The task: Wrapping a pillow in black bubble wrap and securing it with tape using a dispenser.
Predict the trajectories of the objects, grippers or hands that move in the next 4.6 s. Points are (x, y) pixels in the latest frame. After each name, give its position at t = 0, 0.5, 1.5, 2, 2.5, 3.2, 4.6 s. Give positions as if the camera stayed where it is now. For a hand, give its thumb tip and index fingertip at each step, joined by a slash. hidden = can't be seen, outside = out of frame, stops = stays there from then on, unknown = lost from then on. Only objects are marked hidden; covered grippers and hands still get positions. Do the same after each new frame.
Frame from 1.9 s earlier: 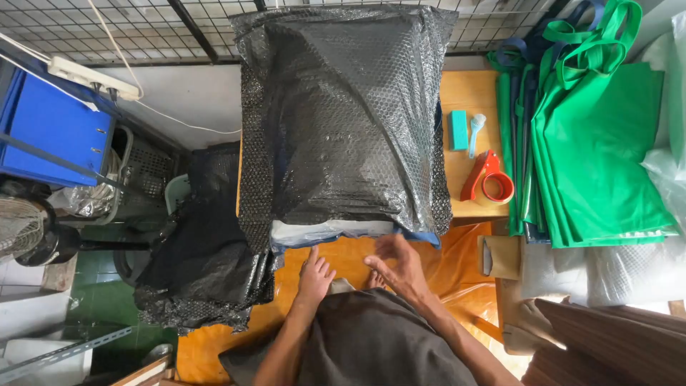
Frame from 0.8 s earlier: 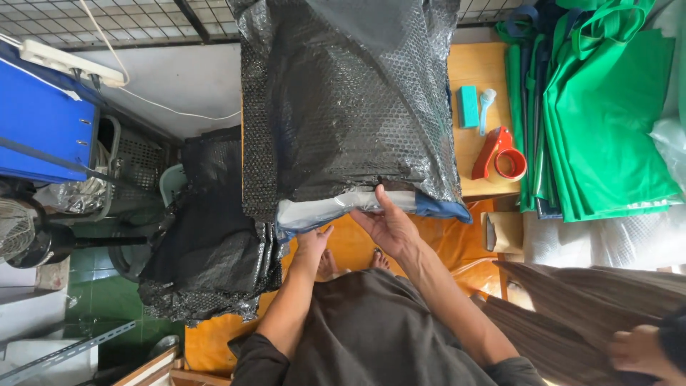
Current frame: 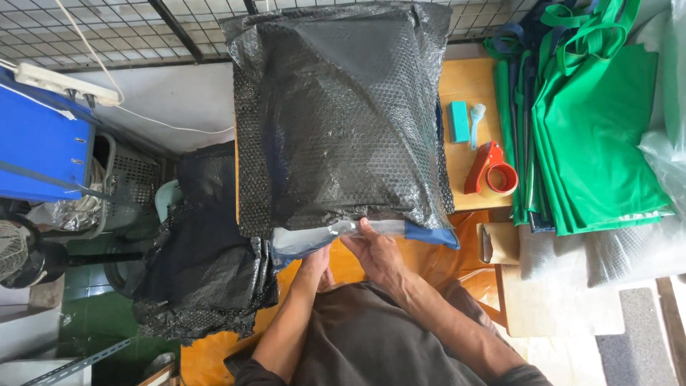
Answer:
black bubble wrap: (343, 118) (340, 141) (333, 128) (332, 127) (328, 136) (332, 128) (340, 124)
blue and grey pillow: (359, 228) (357, 251) (353, 221) (341, 225) (338, 231) (352, 224) (352, 224)
left hand: (335, 231)/(336, 224) (330, 254)/(330, 247) (341, 256)/(335, 265) (336, 266)/(330, 276) (345, 269)/(336, 274) (256, 211)/(268, 218) (251, 225)/(229, 237)
right hand: (362, 219)/(355, 224) (359, 238)/(352, 245) (357, 204)/(352, 208) (330, 201)/(320, 212) (337, 220)/(327, 231) (448, 201)/(432, 216) (457, 200)/(455, 207)

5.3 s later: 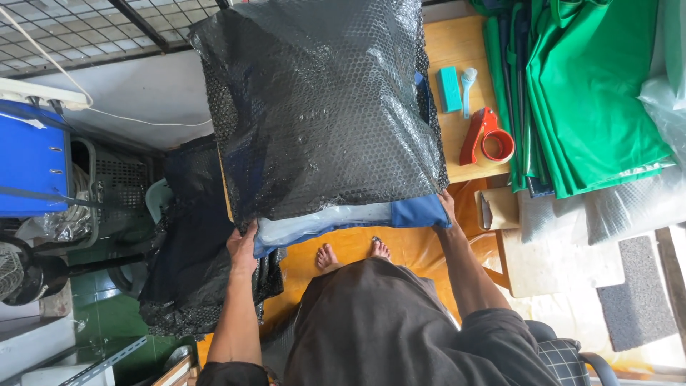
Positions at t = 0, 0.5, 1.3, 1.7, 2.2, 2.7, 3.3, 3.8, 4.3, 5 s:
black bubble wrap: (325, 107) (322, 121) (332, 143) (324, 128) (329, 125) (333, 128) (325, 128) (325, 128) (328, 124) (333, 127)
blue and grey pillow: (354, 217) (354, 217) (354, 217) (354, 217) (354, 217) (345, 219) (338, 222) (346, 226) stops
left hand: (259, 218)/(252, 220) (275, 259)/(255, 258) (255, 269)/(232, 257) (218, 243)/(222, 231) (294, 230)/(250, 201) (314, 217)/(313, 215) (361, 290)/(353, 253) (361, 254)/(363, 251) (359, 253)/(361, 253) (369, 271)/(370, 273)
right hand: (428, 194)/(433, 185) (429, 223)/(428, 211) (466, 241)/(479, 215) (473, 208)/(474, 188) (419, 202)/(448, 172) (379, 205)/(389, 201) (349, 234)/(337, 195) (344, 229)/(323, 195) (338, 229)/(319, 185) (335, 221)/(318, 188)

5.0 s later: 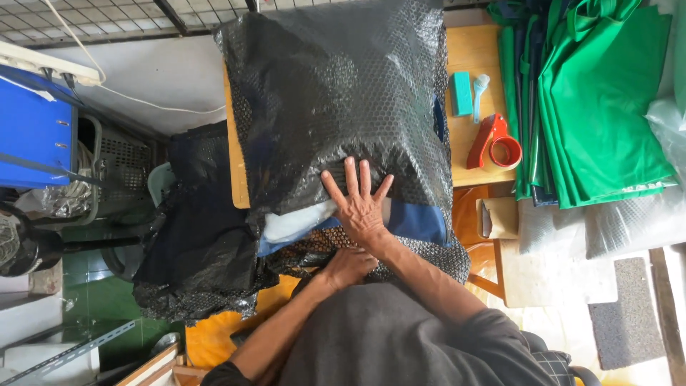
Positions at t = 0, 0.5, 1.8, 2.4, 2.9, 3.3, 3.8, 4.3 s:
black bubble wrap: (343, 118) (337, 127) (344, 131) (342, 133) (341, 128) (335, 123) (337, 112) (342, 98)
blue and grey pillow: (354, 217) (353, 220) (365, 205) stops
left hand: (368, 265)/(369, 267) (360, 260)/(365, 264) (358, 241)/(359, 239) (350, 192)/(342, 191) (349, 199)/(342, 191) (285, 224)/(280, 218) (291, 180)/(287, 179) (289, 157)/(276, 157)
right hand: (338, 212)/(324, 176) (361, 226)/(357, 189) (454, 223)/(440, 211) (403, 218)/(407, 203) (384, 184)/(390, 182) (384, 182)/(390, 184) (378, 180)/(388, 178) (380, 151)/(389, 149)

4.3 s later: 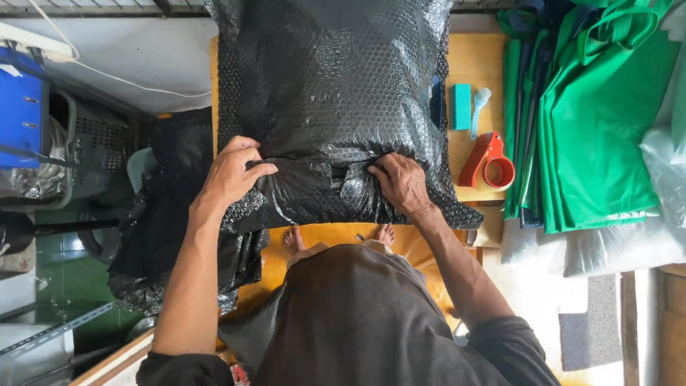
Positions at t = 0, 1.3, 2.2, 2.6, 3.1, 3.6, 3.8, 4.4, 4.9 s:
blue and grey pillow: (351, 217) (351, 217) (351, 217) (351, 217) (351, 217) (340, 216) (340, 215) (341, 218) (323, 209)
left hand: (274, 169)/(260, 166) (337, 221)/(327, 196) (341, 191)/(347, 160) (344, 200)/(360, 174) (348, 246)/(346, 232) (315, 245)/(302, 222) (325, 235)/(309, 217) (329, 230)/(312, 228) (323, 233)/(314, 245)
right hand: (370, 168)/(380, 166) (378, 207)/(373, 202) (350, 265)/(362, 264) (351, 268)/(365, 267) (343, 265)/(356, 262) (338, 235)/(327, 177) (337, 230)/(327, 177) (332, 236)/(314, 192) (303, 213)/(288, 175)

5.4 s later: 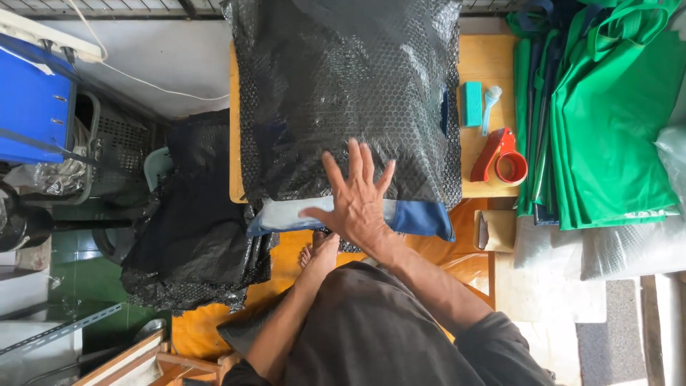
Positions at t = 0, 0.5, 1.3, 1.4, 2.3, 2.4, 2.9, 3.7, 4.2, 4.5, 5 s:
black bubble wrap: (346, 105) (344, 104) (344, 121) (346, 125) (347, 139) (346, 140) (346, 149) (348, 160) (350, 122) (348, 107) (345, 103)
left hand: (339, 232)/(333, 242) (347, 222)/(325, 240) (262, 224)/(266, 220) (243, 214)/(237, 222) (273, 250)/(267, 242) (272, 250)/(266, 239) (261, 258)/(260, 254) (244, 259)/(236, 249) (232, 197)/(236, 185) (315, 206)/(279, 163) (329, 194)/(330, 157)
right hand: (305, 215)/(325, 155) (299, 164)/(335, 99) (427, 208)/(447, 196) (458, 227)/(467, 230) (431, 227)/(431, 227) (435, 232)/(435, 230) (425, 241)/(425, 239) (500, 256)/(504, 223) (497, 191)/(488, 184) (460, 192)/(482, 172) (414, 191)/(409, 188)

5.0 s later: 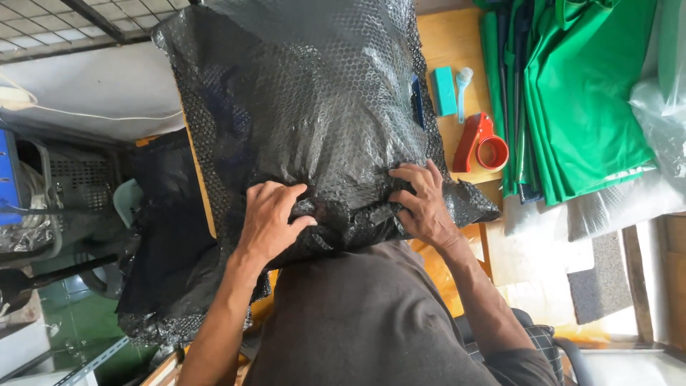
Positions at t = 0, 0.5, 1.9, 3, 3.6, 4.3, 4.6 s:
black bubble wrap: (311, 127) (313, 128) (311, 117) (298, 108) (309, 108) (314, 118) (313, 121)
left hand: (313, 223)/(306, 187) (303, 202)/(292, 197) (382, 209)/(381, 172) (376, 195)/(377, 157) (376, 193)/(362, 148) (308, 181)/(292, 159) (297, 187)/(283, 185)
right hand: (398, 207)/(393, 204) (370, 188)/(384, 185) (300, 126)/(305, 74) outside (370, 176)/(373, 148) (372, 190)/(351, 180) (372, 189)/(351, 179)

